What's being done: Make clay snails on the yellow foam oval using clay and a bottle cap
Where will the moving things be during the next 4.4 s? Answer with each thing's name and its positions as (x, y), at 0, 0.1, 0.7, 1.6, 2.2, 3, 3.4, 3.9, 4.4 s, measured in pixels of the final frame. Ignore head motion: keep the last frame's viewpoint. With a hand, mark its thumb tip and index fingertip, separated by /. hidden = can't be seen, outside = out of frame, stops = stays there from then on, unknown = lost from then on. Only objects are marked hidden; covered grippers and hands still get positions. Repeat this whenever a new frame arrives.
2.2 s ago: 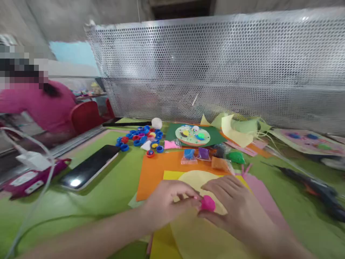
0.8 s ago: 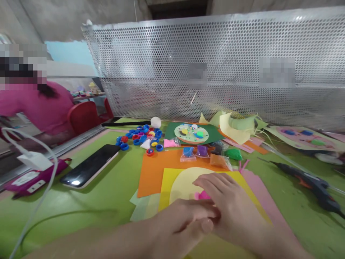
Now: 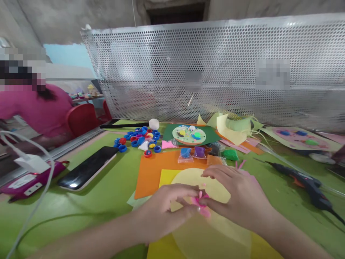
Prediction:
pink clay snail with magenta bottle cap shell: (203, 204) (203, 203) (204, 200) (202, 186) (199, 194) (200, 194) (200, 193) (202, 187) (223, 171)
small pink clay antenna: (201, 194) (201, 194) (198, 199) (183, 170) (189, 178) (191, 178) (190, 176) (194, 174) (216, 163)
left hand: (200, 207)/(209, 203) (200, 207)/(209, 201) (201, 204)/(199, 203) (186, 174)/(187, 176) (191, 179)/(199, 178) (196, 189)/(198, 179) (195, 186)/(197, 178) (187, 174)/(193, 169) (197, 197)/(201, 168)
right hand: (206, 194)/(206, 180) (206, 195)/(206, 181) (203, 194)/(203, 184) (207, 189)/(202, 181) (201, 200)/(200, 188) (202, 200)/(200, 188) (203, 197)/(199, 188) (208, 192)/(204, 183) (222, 171)/(220, 174)

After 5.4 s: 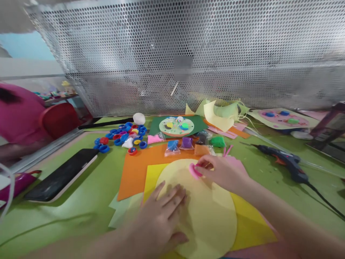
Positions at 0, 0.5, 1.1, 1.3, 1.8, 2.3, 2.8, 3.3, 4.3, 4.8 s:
pink clay snail with magenta bottle cap shell: (196, 170) (196, 172) (196, 171) (195, 172) (196, 170) (192, 167) (192, 185) (190, 185) (191, 193) (192, 201)
pale yellow foam oval: (197, 205) (196, 207) (196, 205) (202, 213) (199, 214) (180, 218) (182, 215) stops
bright yellow sheet: (198, 207) (198, 209) (198, 207) (199, 215) (196, 216) (182, 219) (185, 216) stops
left hand: (191, 240)/(190, 201) (187, 231)/(189, 205) (188, 237)/(191, 196) outside (179, 218)/(186, 186) (181, 181)/(185, 167) (176, 176)/(170, 157) (182, 202)/(176, 161) (186, 231)/(189, 178) (188, 236)/(195, 183)
right hand: (198, 167)/(200, 170) (198, 168)/(201, 171) (198, 167)/(200, 171) (198, 167)/(200, 172) (196, 167)/(199, 173) (194, 162)/(191, 168) (189, 186)/(186, 171) (185, 196)/(180, 174) (183, 201)/(179, 191) (183, 202)/(178, 195)

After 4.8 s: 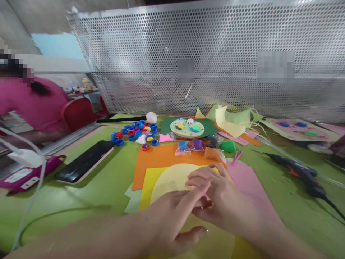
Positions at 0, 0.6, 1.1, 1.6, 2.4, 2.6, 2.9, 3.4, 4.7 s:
pink clay snail with magenta bottle cap shell: (204, 197) (201, 183) (201, 183) (202, 182) (201, 180) (203, 171) (192, 187) (193, 186) (196, 183)
small pink clay antenna: hidden hidden hidden hidden (193, 175) (191, 160) (178, 179) (180, 177) (183, 173)
small pink clay antenna: hidden (202, 196) (203, 196) (198, 197) (177, 173) (178, 165) (183, 173) (184, 175) hidden
left hand: (201, 227)/(210, 180) (198, 206)/(192, 166) (197, 196)/(190, 165) (199, 198)/(186, 163) (181, 164)/(175, 159) (180, 162)/(175, 159) (184, 169)/(180, 164) (186, 172)/(181, 166) (176, 163)/(174, 150)
right hand: (194, 198)/(191, 190) (196, 196)/(197, 186) (196, 200)/(191, 179) (197, 200)/(193, 180) (203, 179)/(208, 182) (204, 176)/(203, 166) (195, 194)/(193, 180) (195, 192)/(194, 179) (197, 188)/(197, 177)

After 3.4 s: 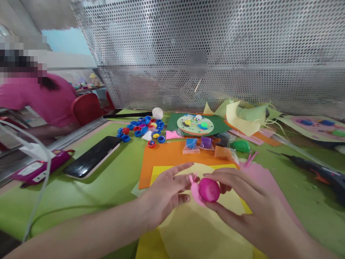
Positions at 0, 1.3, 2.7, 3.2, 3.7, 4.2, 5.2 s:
pink clay snail with magenta bottle cap shell: (207, 191) (210, 188) (209, 193) (208, 198) stops
small pink clay antenna: (191, 179) (195, 175) hidden hidden hidden (199, 180) (198, 181)
left hand: (198, 174)/(191, 166) (188, 164)/(184, 148) (195, 174)/(188, 153) (196, 176)/(189, 152) (195, 175)/(189, 153) (194, 173)/(187, 155) (197, 173)/(190, 156)
right hand: (209, 197)/(208, 183) (212, 193)/(212, 181) (213, 198)/(211, 186) (213, 201)/(200, 183) (215, 199)/(202, 183) (214, 200)/(206, 180) (212, 200)/(208, 179)

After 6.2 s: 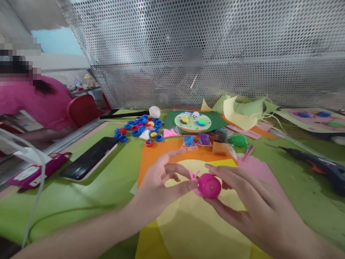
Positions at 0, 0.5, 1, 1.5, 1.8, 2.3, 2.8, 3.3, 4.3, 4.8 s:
pink clay snail with magenta bottle cap shell: (208, 186) (206, 188) (205, 190) (206, 187) (208, 178) (207, 179) (207, 178) (216, 170) (194, 165) (181, 148)
small pink clay antenna: (198, 173) (196, 174) (196, 176) (196, 174) (199, 167) (197, 169) (196, 168) (203, 158) (186, 157) hidden
small pink clay antenna: (191, 174) (192, 176) (191, 178) (190, 174) (193, 167) (191, 170) (191, 169) (203, 151) (187, 151) hidden
left hand: (197, 179)/(185, 152) (190, 171)/(181, 144) (190, 169)/(177, 140) (188, 165)/(183, 147) (194, 174)/(186, 150) (194, 176)/(182, 149) (195, 175)/(182, 149) (196, 179)/(191, 154) (190, 167)/(190, 160) (177, 149)/(178, 144)
right hand: (214, 191)/(211, 173) (213, 193)/(209, 175) (212, 195)/(207, 176) (211, 191)/(209, 173) (215, 182)/(214, 166) (211, 185)/(211, 167) (211, 186)/(210, 168) (222, 170)/(212, 172) (261, 145)/(267, 153) unknown

